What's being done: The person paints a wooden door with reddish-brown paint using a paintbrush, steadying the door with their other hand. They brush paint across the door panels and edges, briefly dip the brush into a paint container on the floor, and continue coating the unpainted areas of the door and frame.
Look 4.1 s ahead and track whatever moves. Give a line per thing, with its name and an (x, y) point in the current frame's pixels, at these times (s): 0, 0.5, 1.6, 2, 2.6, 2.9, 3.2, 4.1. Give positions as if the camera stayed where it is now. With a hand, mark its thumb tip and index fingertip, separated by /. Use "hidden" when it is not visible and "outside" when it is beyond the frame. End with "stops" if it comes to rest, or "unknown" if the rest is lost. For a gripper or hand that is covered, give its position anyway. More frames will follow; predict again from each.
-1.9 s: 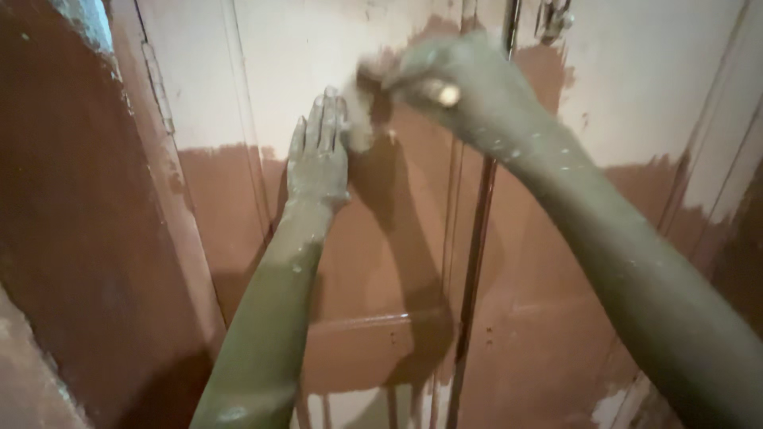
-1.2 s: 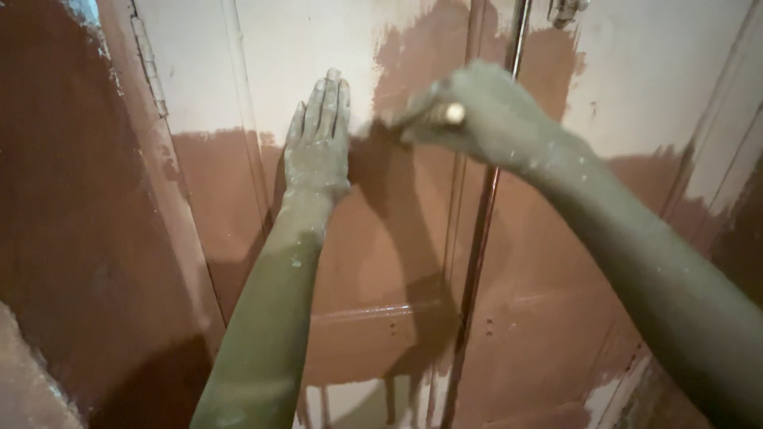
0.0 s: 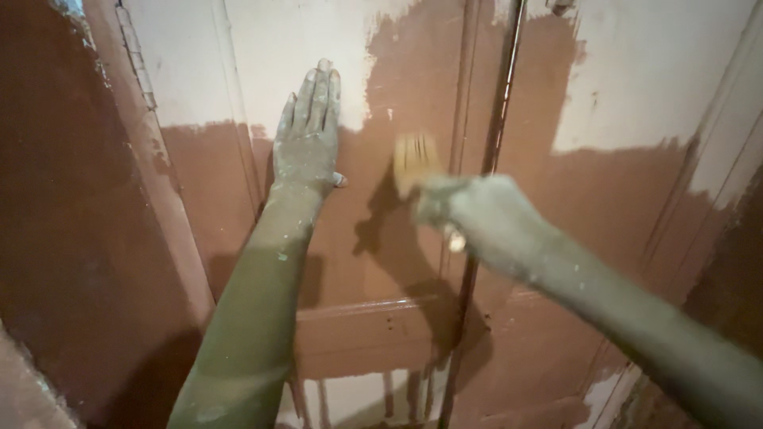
wooden-handled paintbrush: (427, 191) (464, 48) (424, 182) (422, 144) (417, 191) (408, 51) (403, 129) (415, 153)
right hand: (446, 216)/(428, 214) (435, 63)/(432, 52) (420, 205)/(405, 184) (418, 156)/(402, 151) (417, 205)/(400, 200) (408, 82)/(392, 75) (406, 161)/(386, 160) (420, 180)/(405, 184)

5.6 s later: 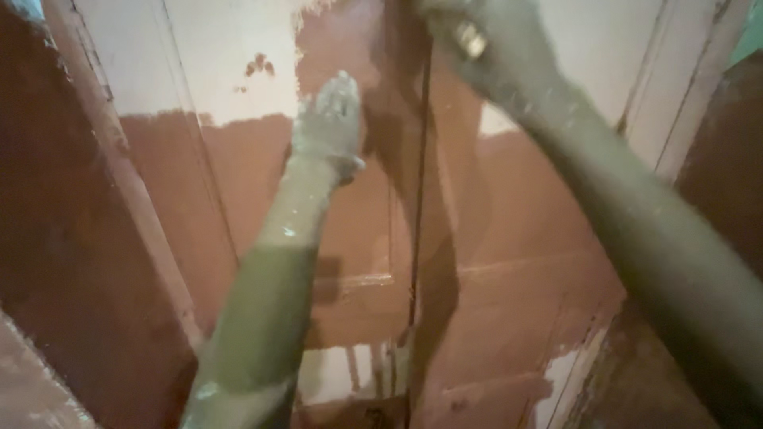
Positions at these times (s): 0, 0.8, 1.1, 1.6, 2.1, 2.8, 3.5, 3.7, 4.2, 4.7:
wooden-handled paintbrush: (447, 21) (368, 205) (348, 185) (353, 44) (338, 213) (337, 172) (370, 254) (381, 362) outside outside
left hand: (362, 166)/(349, 77) (287, 178)/(252, 71) (295, 182)/(271, 73) (300, 177)/(274, 74) (301, 177)/(273, 76) (303, 176)/(273, 73) (304, 179)/(277, 73) (302, 179)/(271, 72) (334, 221)/(309, 149) outside
right hand: (432, 50)/(432, 37) (378, 213)/(353, 211) (359, 200)/(332, 196) (340, 75)/(333, 63) (356, 217)/(325, 221) (351, 198)/(322, 199) (373, 281)/(365, 262) (382, 400)/(365, 381) outside outside

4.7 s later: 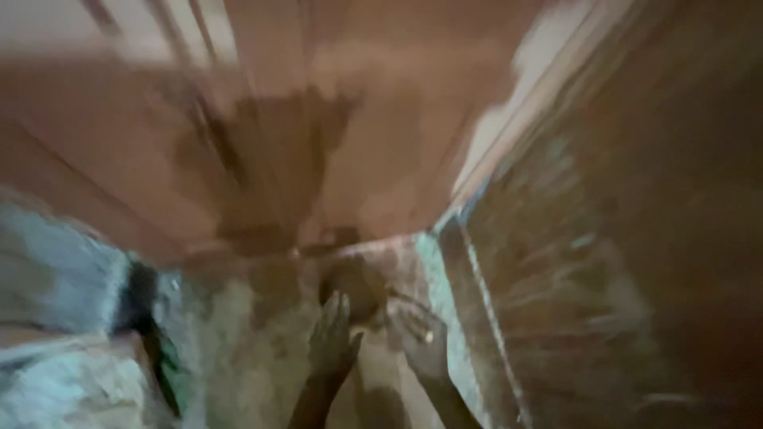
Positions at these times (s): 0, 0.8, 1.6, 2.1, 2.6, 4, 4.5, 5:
wooden-handled paintbrush: (408, 316) (365, 301) (357, 302) (352, 304) (353, 299) (387, 290) (400, 294) (394, 294)
left hand: (365, 316)/(346, 280) (350, 314)/(342, 290) (352, 325)/(344, 295) (359, 322)/(344, 293) (347, 323)/(343, 295) (360, 338)/(338, 296) (349, 322)/(336, 291) (347, 327)/(336, 293)
right hand: (392, 316)/(396, 300) (364, 292)/(370, 289) (352, 300)/(357, 299) (344, 304)/(346, 302) (349, 297)/(354, 295) (420, 268)/(411, 279) (422, 285)/(421, 294) (411, 283)/(410, 289)

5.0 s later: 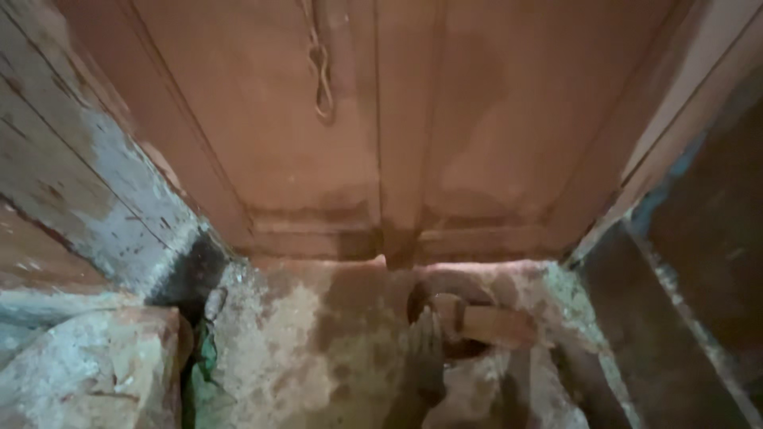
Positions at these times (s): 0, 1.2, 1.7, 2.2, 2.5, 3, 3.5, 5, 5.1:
wooden-handled paintbrush: (519, 330) (505, 330) (450, 185) hidden hidden hidden hidden hidden hidden
left hand: (445, 364)/(434, 303) (438, 345)/(432, 288) (368, 298)/(349, 192) unknown
right hand: (550, 315)/(547, 325) (540, 321)/(528, 315) (534, 195)/(506, 200) unknown

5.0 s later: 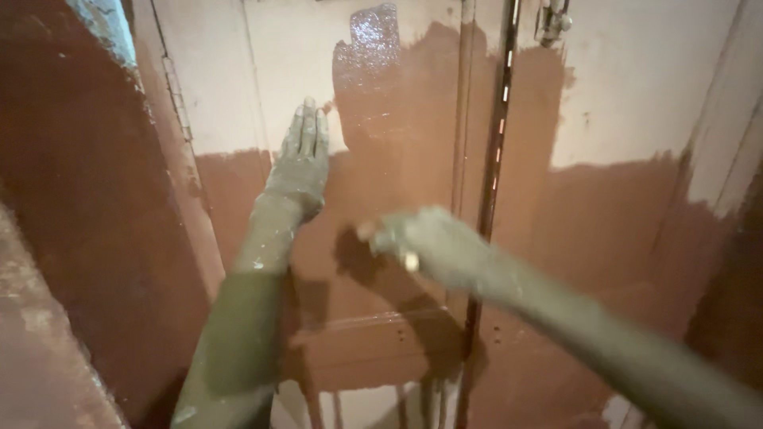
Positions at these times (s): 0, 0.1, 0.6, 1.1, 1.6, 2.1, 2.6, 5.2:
wooden-handled paintbrush: (384, 241) (379, 177) (376, 15) (505, 15) (295, 29) outside (514, 70) hidden
left hand: (307, 181)/(318, 110) (307, 179)/(319, 111) (307, 187)/(316, 109) (325, 208)/(312, 109) (323, 141)/(274, 54) (359, 122)/(327, 5) (410, 132)/(397, 15) (421, 154)/(433, 46)
right hand: (397, 242)/(366, 238) (382, 180)/(362, 175) (370, 25)/(373, 15) (505, 11)/outside (298, 39)/outside outside (515, 73)/(505, 85) unknown

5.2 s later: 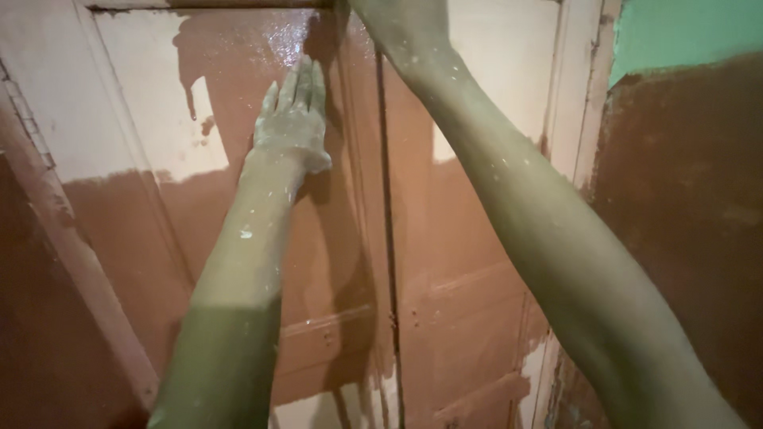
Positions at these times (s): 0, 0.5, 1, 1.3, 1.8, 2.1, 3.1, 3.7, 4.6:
wooden-handled paintbrush: hidden (254, 66) (109, 57) (255, 47) (148, 85) (211, 62) (165, 49) (168, 98) (169, 116)
left hand: (319, 163)/(313, 60) (184, 155)/(145, 32) (86, 160)/(12, 29) (119, 166)/(36, 38) (66, 154)/(4, 27) (105, 162)/(42, 40) (106, 146)/(68, 52) (115, 157)/(76, 55) (111, 144)/(71, 49)

